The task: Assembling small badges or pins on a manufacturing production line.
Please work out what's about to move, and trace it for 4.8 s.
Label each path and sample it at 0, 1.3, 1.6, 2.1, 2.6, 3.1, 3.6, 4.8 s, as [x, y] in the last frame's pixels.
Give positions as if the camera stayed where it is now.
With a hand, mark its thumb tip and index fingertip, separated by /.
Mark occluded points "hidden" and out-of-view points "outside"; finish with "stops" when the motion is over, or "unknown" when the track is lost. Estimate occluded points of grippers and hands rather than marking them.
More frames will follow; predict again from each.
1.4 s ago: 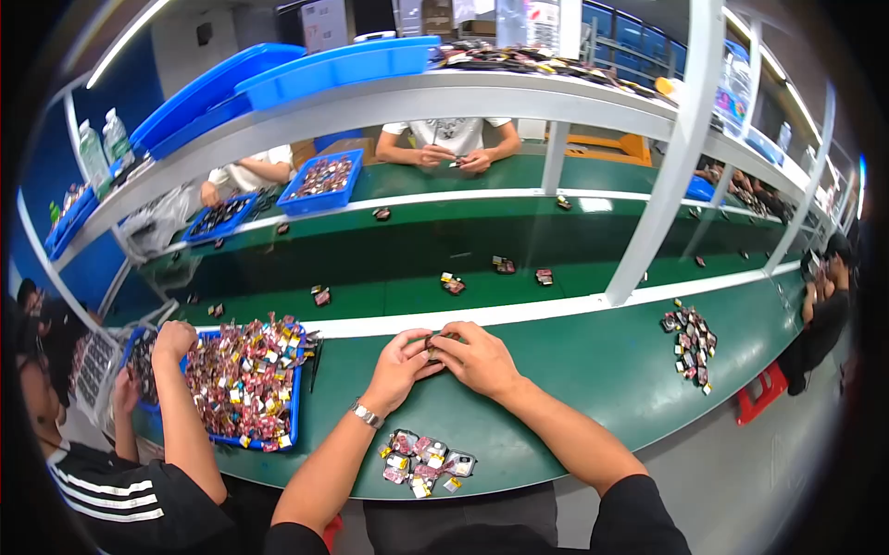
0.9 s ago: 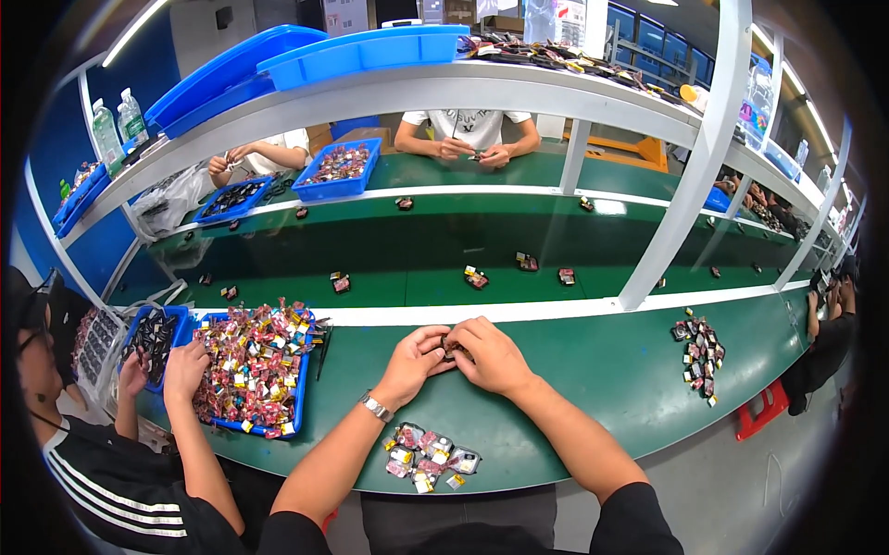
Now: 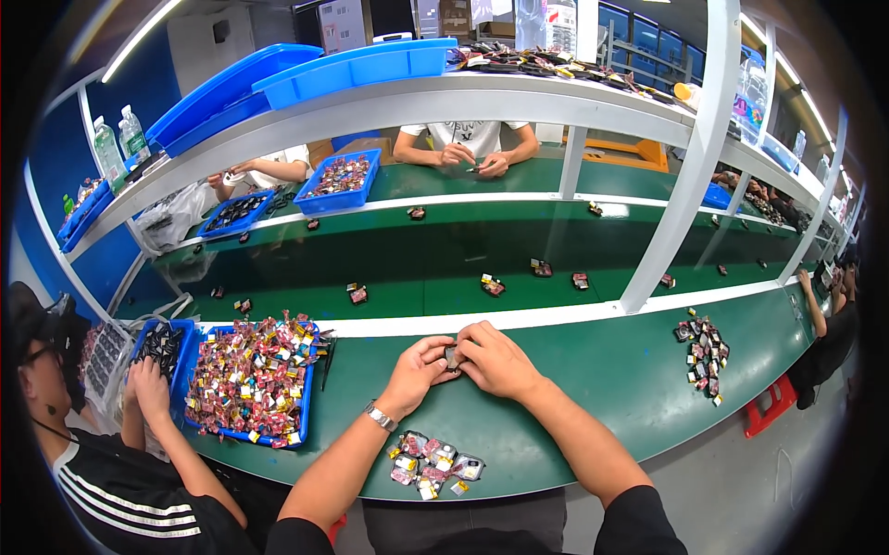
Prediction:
black casing with pink circuit board: [453, 357] [473, 358] [471, 359] [470, 356] [474, 356] [473, 364] [499, 373] [541, 290]
left hand: [446, 361]/[452, 341] [444, 358]/[452, 344] [445, 358]/[451, 345] [441, 356]/[445, 342] [440, 355]/[445, 341] [445, 355]/[450, 343] [446, 359]/[448, 348] [481, 283]/[481, 277]
right hand: [465, 361]/[463, 353] [456, 364]/[454, 357] [454, 364]/[448, 357] [452, 362]/[447, 354] [453, 360]/[450, 349] [457, 352]/[462, 344] [453, 356]/[456, 349] [642, 308]/[645, 301]

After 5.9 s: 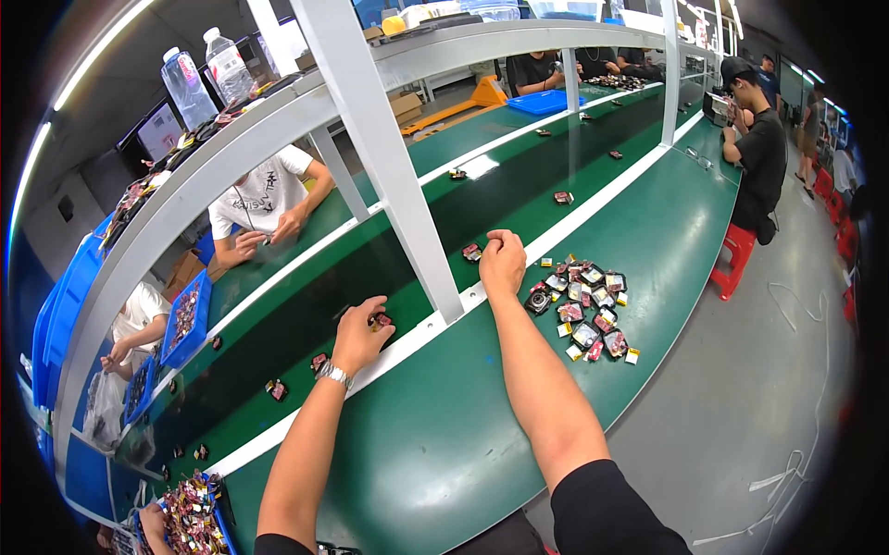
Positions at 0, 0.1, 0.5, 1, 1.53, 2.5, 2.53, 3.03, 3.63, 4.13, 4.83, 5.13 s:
black casing with pink circuit board: [379, 321] [382, 343] [317, 470] [287, 508] [287, 509] [284, 514] [282, 516] [268, 540] [295, 481] [295, 502] stops
black casing with pink circuit board: [407, 280] [407, 280] [407, 280] [407, 280] [407, 280] [407, 280] [407, 280] [477, 228] [365, 439] [292, 494] stops
black casing with pink circuit board: [472, 253] [472, 253] [500, 226] [500, 168] [501, 152] [502, 236] [495, 242] [473, 255] [405, 299] stops
black casing with pink circuit board: [278, 390] [278, 390] [278, 390] [278, 390] [278, 390] [278, 390] [278, 390] [278, 390] [278, 390] [378, 320] [354, 437] [349, 430]
left hand: [392, 331]/[385, 301] [391, 357]/[385, 329] [326, 486]/[315, 459] [294, 518]/[281, 495] [295, 519]/[281, 495] [291, 526]/[276, 502] [291, 527]/[275, 503] [278, 545]/[261, 523] [319, 482]/[310, 458] [297, 462]/[299, 451] [292, 463]/[300, 444] [290, 464]/[289, 440]
right hand: [499, 240]/[494, 236] [490, 245]/[495, 234] [484, 237]/[494, 216] [479, 174]/[495, 150] [484, 166]/[504, 140] [487, 243]/[501, 235] [484, 247]/[498, 240] [479, 235]/[488, 226] [397, 433]/[387, 402] [351, 352]/[357, 320] [309, 472]/[281, 456] [311, 469]/[301, 461]

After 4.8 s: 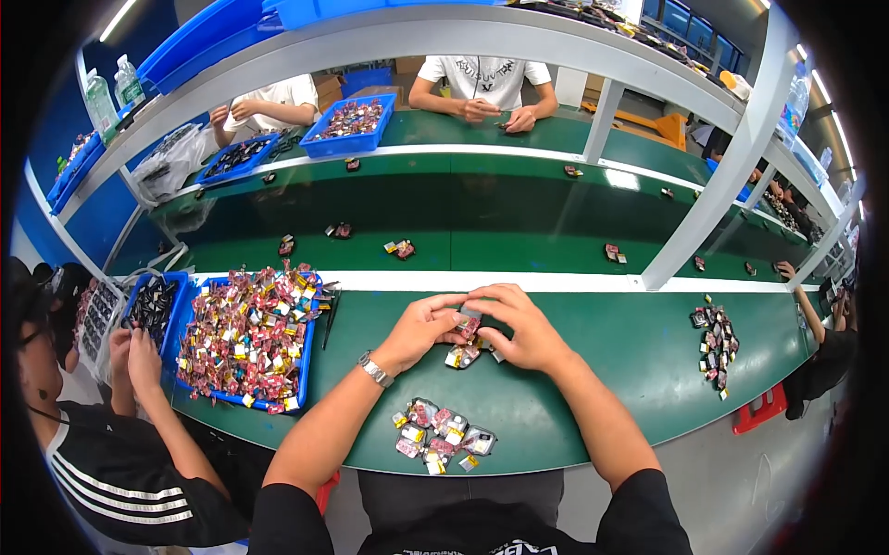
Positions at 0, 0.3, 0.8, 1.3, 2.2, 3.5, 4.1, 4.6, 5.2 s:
black casing with pink circuit board: [467, 325] [470, 315] [472, 317] [476, 321] [480, 320] [486, 321] [486, 319] [493, 311] [585, 248]
black casing with pink circuit board: [401, 250] [401, 250] [401, 250] [401, 250] [401, 250] [401, 250] [401, 250] [401, 250] [501, 250]
left hand: [460, 317]/[471, 303] [459, 317]/[468, 294] [461, 327]/[471, 302] [458, 321]/[469, 306] [454, 316]/[463, 305] [456, 314]/[464, 303] [458, 319]/[462, 305] [455, 316]/[457, 298] [448, 306]/[453, 292]
right hand: [484, 335]/[473, 306] [480, 334]/[485, 321] [475, 324]/[475, 319] [470, 328]/[470, 321] [466, 330]/[461, 316] [470, 322]/[468, 313] [470, 314]/[472, 300] [479, 302]/[480, 290] [503, 253]/[515, 247]

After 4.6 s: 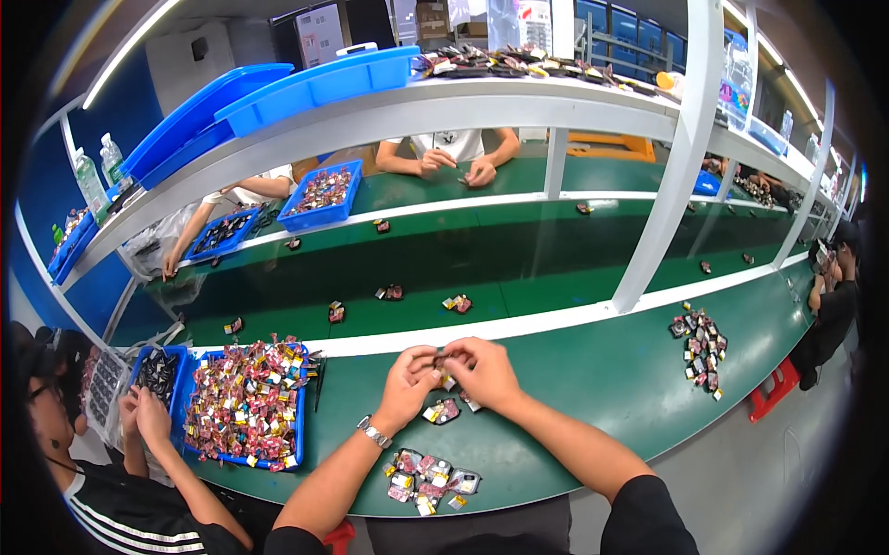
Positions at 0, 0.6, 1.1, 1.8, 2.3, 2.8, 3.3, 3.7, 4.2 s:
black casing with pink circuit board: [446, 365] [574, 297] stops
black casing with pink circuit board: [457, 302] [470, 302] [442, 376] [442, 372] [444, 380] [445, 378] [440, 377] stops
left hand: [435, 369]/[435, 352] [428, 360]/[431, 347] [448, 375]/[455, 355] [442, 376]/[450, 354] [443, 379]/[451, 363] [439, 373]/[448, 361] [436, 372]/[442, 358] stops
right hand: [456, 353]/[456, 342] [478, 303]/[490, 295] [462, 372]/[461, 358] [458, 378]/[456, 371] [453, 385]/[449, 379] [452, 381]/[450, 374] [448, 380]/[442, 370] [447, 382]/[441, 368] [450, 371]/[448, 363]

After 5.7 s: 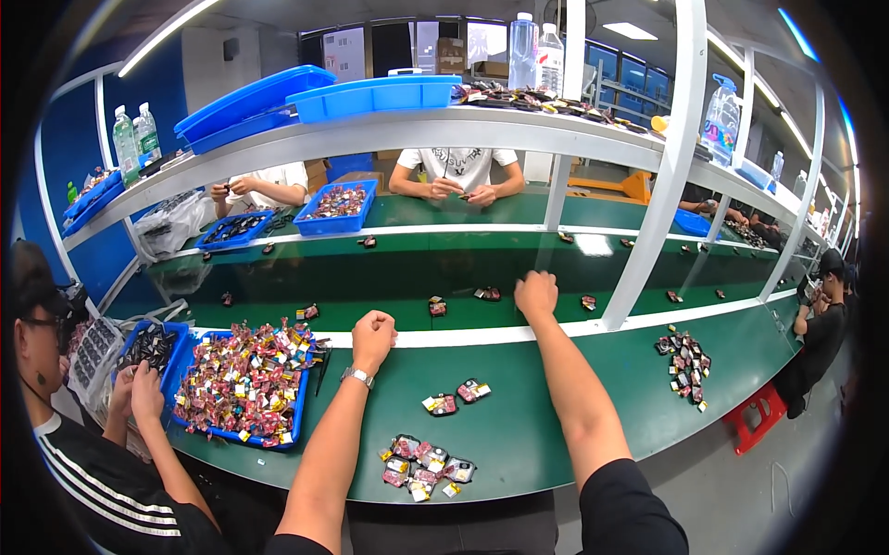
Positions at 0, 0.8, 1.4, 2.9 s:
black casing with pink circuit board: [488, 293] [458, 342] stops
left hand: [390, 317]/[393, 320] [436, 334]/[444, 330] [441, 346]/[447, 335] [437, 344]/[443, 333]
right hand: [517, 285]/[527, 286] [462, 336]/[465, 326] [454, 360]/[454, 352] [446, 353]/[442, 343]

